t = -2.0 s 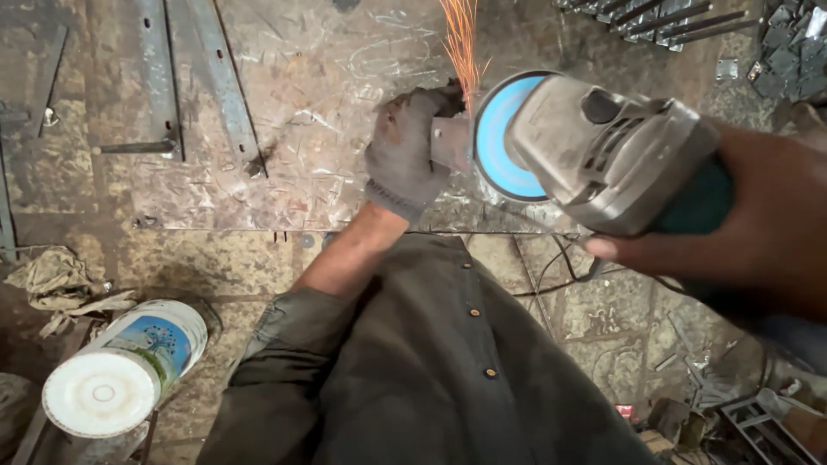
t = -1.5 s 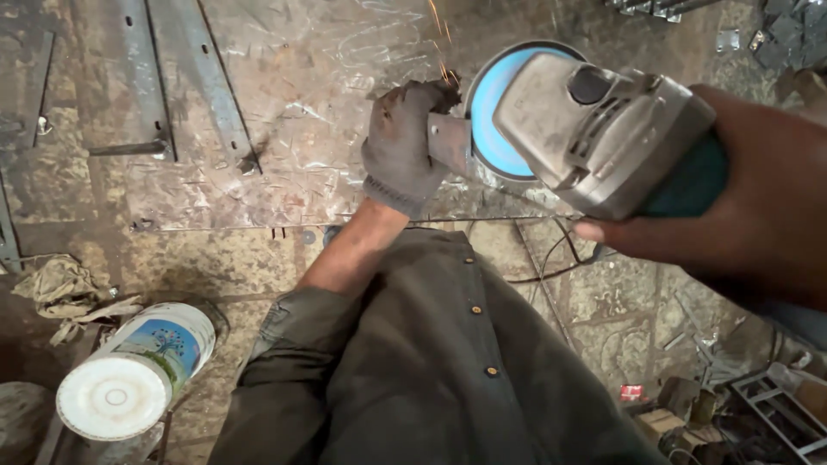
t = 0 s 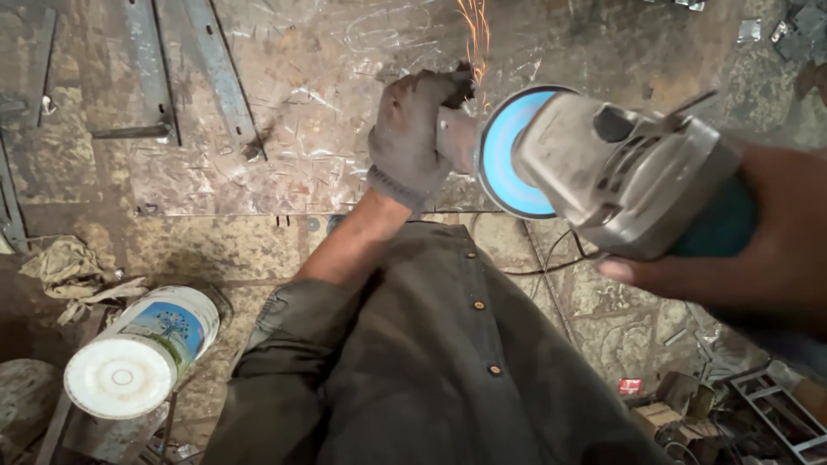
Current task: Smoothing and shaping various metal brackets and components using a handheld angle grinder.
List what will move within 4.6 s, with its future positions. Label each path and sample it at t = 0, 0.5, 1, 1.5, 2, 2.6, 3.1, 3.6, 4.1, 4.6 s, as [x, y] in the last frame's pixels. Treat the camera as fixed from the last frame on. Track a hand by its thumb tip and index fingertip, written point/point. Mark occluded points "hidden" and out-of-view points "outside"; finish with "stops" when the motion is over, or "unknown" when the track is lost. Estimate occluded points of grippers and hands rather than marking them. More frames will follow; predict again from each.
angle grinder with blue disc: [653, 187] [615, 225] [650, 216] [612, 210] [621, 237] [674, 160] [642, 117] [555, 126] [658, 110] [621, 100]
flat metal bracket with two round pegs: [457, 139] [453, 127] [451, 133] [459, 104] [461, 59] [444, 36] [454, 44] [446, 36] [453, 41] [457, 29]
left hand: [463, 122]/[455, 83] [464, 112]/[449, 75] [455, 122]/[456, 86] [456, 105]/[455, 71] [452, 78]/[456, 26] [413, 77]/[420, 49] [430, 83]/[430, 41] [420, 81]/[420, 37] [422, 86]/[420, 41] [426, 80]/[423, 33]
right hand: [621, 284]/[634, 195] [583, 310]/[640, 221] [604, 315]/[654, 229] [602, 288]/[657, 168] [607, 311]/[673, 222] [619, 220]/[663, 185] [580, 185]/[649, 141] [530, 194]/[618, 116] [598, 180]/[675, 147] [571, 174]/[642, 134]

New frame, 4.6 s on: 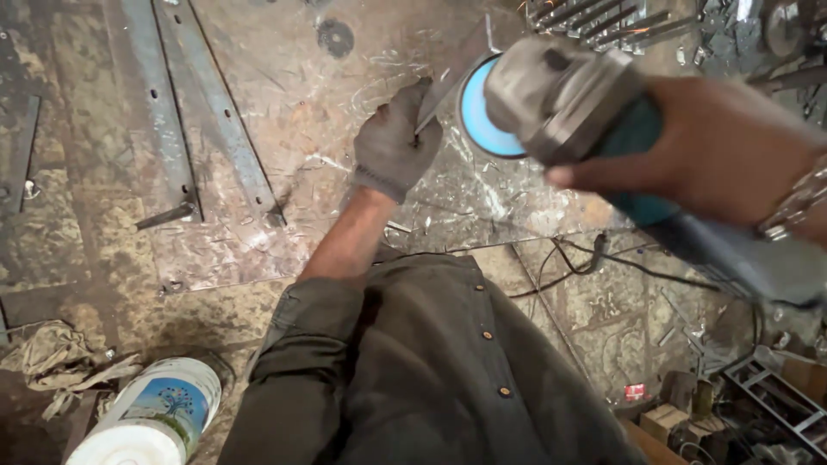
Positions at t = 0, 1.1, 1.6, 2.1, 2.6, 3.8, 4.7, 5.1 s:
angle grinder with blue disc: [601, 123] [664, 106] [583, 154] [634, 161] [561, 193] [572, 258] [540, 268] [571, 237]
flat metal bracket with two round pegs: [452, 75] [457, 101] [451, 84] [451, 103] [454, 101] [440, 209] [436, 171] [441, 169]
left hand: [427, 118]/[424, 79] [431, 135]/[428, 89] [428, 123]/[425, 84] [421, 130]/[429, 93] [429, 128]/[437, 95] [451, 171]/[462, 142] [452, 138]/[457, 120] [457, 144]/[464, 117]
right hand: [570, 185]/[620, 151] [620, 163]/[653, 118] [574, 234]/[630, 150] [586, 234]/[639, 178] [558, 251]/[620, 169] [546, 331]/[605, 271] [528, 327]/[594, 264] [539, 311]/[601, 243]

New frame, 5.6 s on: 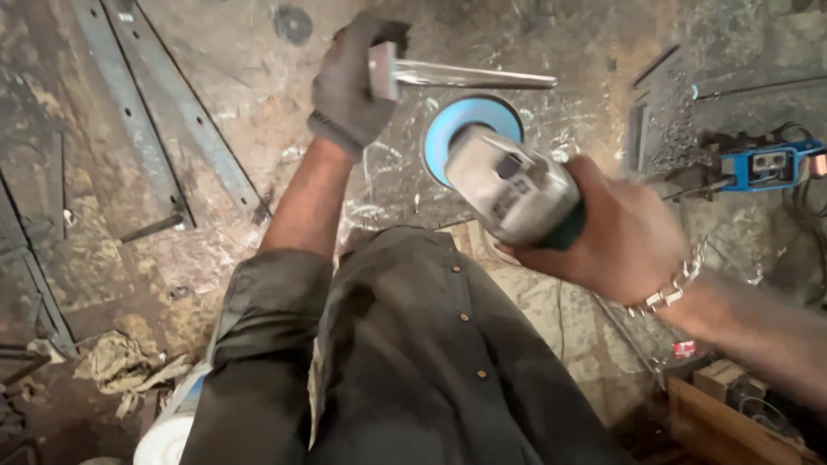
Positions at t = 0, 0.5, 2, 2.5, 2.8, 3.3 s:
angle grinder with blue disc: [517, 191] [579, 214] [582, 171] [506, 182] [477, 183] [454, 173]
flat metal bracket with two round pegs: [394, 72] outside [319, 90] [336, 186] [334, 204] [351, 180]
left hand: [392, 57]/[396, 27] [382, 35]/[380, 25] [299, 98]/[286, 89] [290, 202]/[287, 189] [283, 222]/[286, 212] [314, 179]/[304, 172]
right hand: [511, 255]/[558, 183] [549, 258]/[562, 236] [572, 190]/[576, 173] [498, 189]/[498, 187] [468, 185]/[469, 190] [444, 190]/[460, 178]

